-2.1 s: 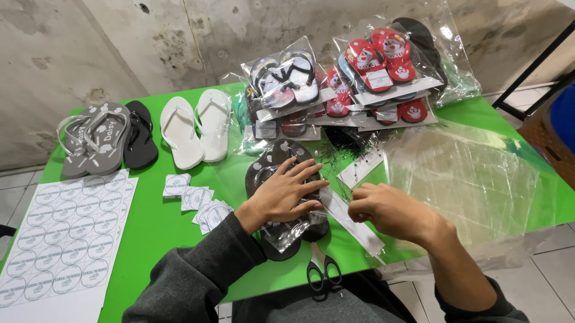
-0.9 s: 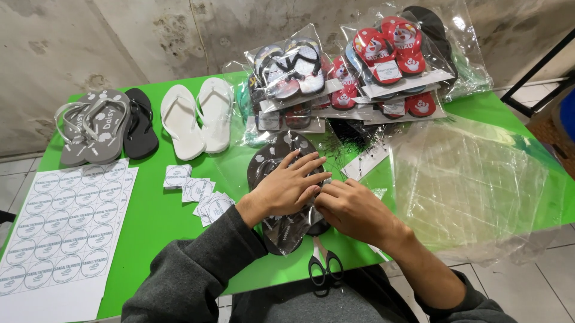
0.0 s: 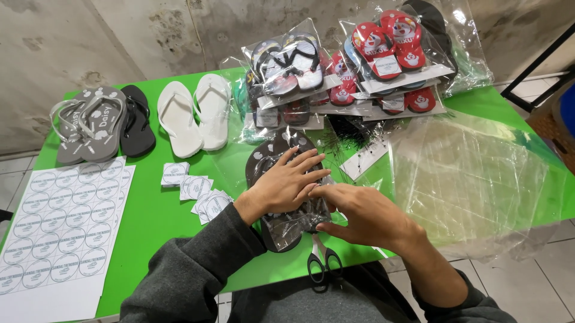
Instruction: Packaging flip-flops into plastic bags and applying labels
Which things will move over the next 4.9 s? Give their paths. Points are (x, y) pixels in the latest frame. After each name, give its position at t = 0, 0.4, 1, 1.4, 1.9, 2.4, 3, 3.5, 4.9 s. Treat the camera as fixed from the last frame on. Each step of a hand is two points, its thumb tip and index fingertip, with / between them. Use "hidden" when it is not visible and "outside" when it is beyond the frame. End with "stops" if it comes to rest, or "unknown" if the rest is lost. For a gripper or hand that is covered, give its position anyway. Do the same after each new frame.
clear plastic bag: (295, 185) (296, 186) (294, 189) (292, 190) (293, 191) (295, 194) (296, 195) (299, 193) (311, 172)
left hand: (316, 186)/(330, 173) (318, 187)/(329, 173) (320, 188)/(330, 171) (319, 187)/(330, 171) (320, 189)/(331, 171) (320, 190)/(330, 167) (330, 213)/(320, 190) (330, 227)/(321, 193) (309, 175)/(297, 152)
right hand: (320, 227)/(315, 202) (296, 226)/(301, 222) (314, 257)/(305, 237) (303, 258)/(296, 243) (293, 257)/(299, 252) (304, 291)/(309, 289) (344, 215)/(348, 191) (358, 179)/(363, 156) (382, 140)/(382, 135)

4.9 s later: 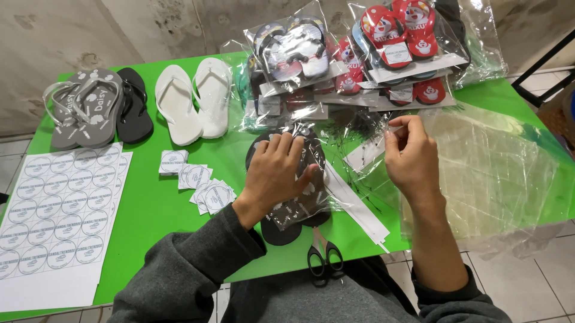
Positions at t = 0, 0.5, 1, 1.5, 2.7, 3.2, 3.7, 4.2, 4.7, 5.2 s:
clear plastic bag: (314, 163) (312, 151) (315, 132) (312, 125) (308, 123) (310, 123) (311, 118) (312, 113) stops
left hand: (312, 167)/(301, 143) (308, 166)/(294, 128) (271, 123)/(242, 118) (254, 138)/(240, 115) (303, 169)/(293, 166) (302, 162)/(292, 165) (304, 169)/(296, 154) (288, 142)/(301, 143) (285, 161)/(280, 166) (306, 163)/(311, 159)
right hand: (390, 132)/(390, 127) (385, 144)/(373, 144) (392, 133)/(383, 116) (383, 147)/(376, 122) (366, 158)/(371, 121) (338, 165)/(333, 161) (339, 158)/(325, 152) (340, 163)/(326, 142) (344, 154)/(338, 140) (340, 163)/(336, 139)

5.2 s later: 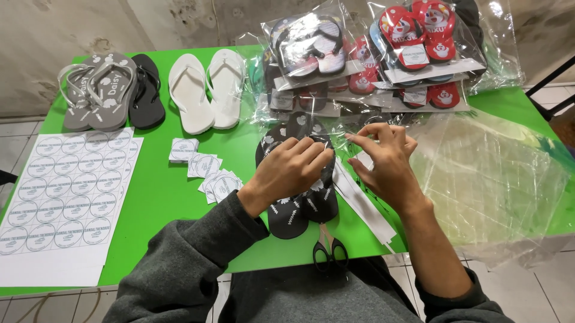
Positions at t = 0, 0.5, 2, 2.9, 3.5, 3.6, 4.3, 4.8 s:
pair of black Daisy flip-flops: (298, 177) (298, 177) (298, 177) (301, 177) (302, 184) (303, 184) (304, 192) (344, 250)
clear plastic bag: (331, 109) (333, 108) (343, 92) (343, 94) (340, 87) (340, 87) (336, 87) (341, 86)
left hand: (318, 160)/(324, 156) (323, 166)/(332, 153) (292, 139)/(320, 118) (284, 137)/(311, 105) (276, 134)/(301, 100) (276, 134)/(301, 100) (272, 133)/(296, 97) (277, 132)/(300, 102)
right hand: (351, 162)/(349, 138) (347, 161)/(349, 139) (351, 183)/(343, 175) (283, 204)/(294, 175) (297, 197)/(301, 175) (298, 194)/(302, 179) (308, 186)/(309, 179) (356, 240)/(355, 233)

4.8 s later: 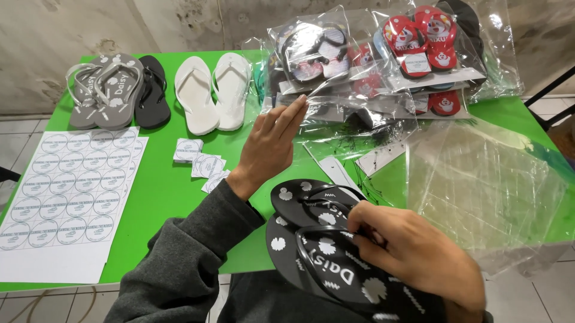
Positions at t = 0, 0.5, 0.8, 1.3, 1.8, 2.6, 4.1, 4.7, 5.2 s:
pair of black Daisy flip-flops: (346, 249) (372, 201) (366, 186) (360, 171) (347, 145) (358, 144) (332, 172) (333, 178) (334, 176)
clear plastic bag: (346, 90) (353, 83) (352, 91) (357, 107) (354, 127) (364, 152) (337, 186) (335, 193) (335, 196)
left hand: (281, 133)/(306, 105) (290, 144)/(320, 116) (302, 148)/(335, 129) (316, 166)/(353, 147) (334, 182)/(369, 173) (374, 237)/(392, 221) (317, 264)/(343, 244) (318, 264)/(344, 248) (308, 260)/(321, 247)
right hand: (358, 240)/(357, 233) (393, 195)/(381, 180) (393, 177)/(367, 160) (372, 165)/(358, 149) (358, 157)/(356, 132) (353, 151)/(363, 123) (333, 188)/(344, 157) (331, 202)/(342, 164) (354, 253)/(344, 213)

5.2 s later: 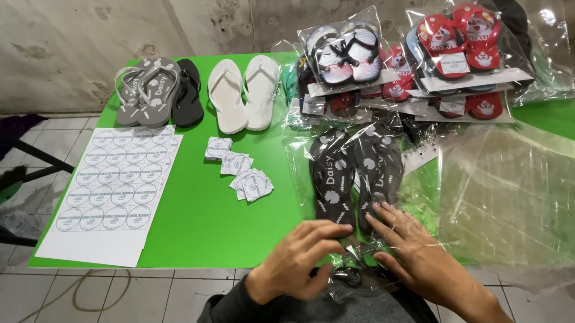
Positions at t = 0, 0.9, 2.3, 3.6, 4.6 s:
square white logo label: (257, 186) (256, 183) (307, 221) (369, 243) (341, 217)
left hand: (327, 259)/(339, 247) (251, 200)/(250, 194) (284, 236)/(284, 232) (350, 259)/(342, 248) (338, 253)/(335, 254)
right hand: (374, 256)/(365, 215) (377, 260)/(367, 220) (380, 271)/(369, 254) (371, 244)/(354, 230) (345, 236)/(339, 222)

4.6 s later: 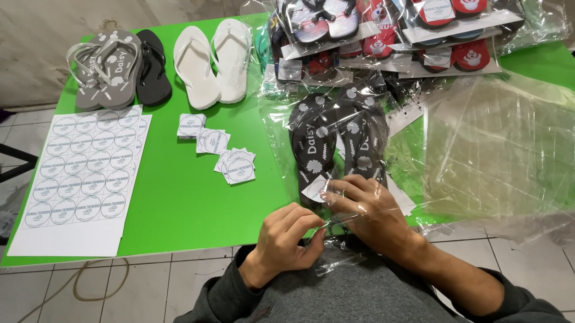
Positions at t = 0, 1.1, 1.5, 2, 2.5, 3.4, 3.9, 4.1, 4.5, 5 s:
square white logo label: (318, 188) (292, 184) stops
left hand: (322, 226)/(319, 227) (315, 226)/(315, 220) (300, 235)/(306, 231) (286, 230)/(281, 231) (290, 246)/(280, 240) (284, 234)/(281, 232) (277, 224)/(269, 195) (278, 221)/(270, 202) (326, 247)/(331, 227) (308, 235)/(311, 226)
right hand: (331, 207)/(323, 194) (386, 246)/(365, 225) (461, 178)/(447, 167) (436, 198)/(429, 197) (421, 243)/(416, 229) (419, 223)/(416, 223) (420, 217)/(417, 200) (416, 220)/(413, 204) (363, 245)/(343, 227) (377, 241)/(357, 226)

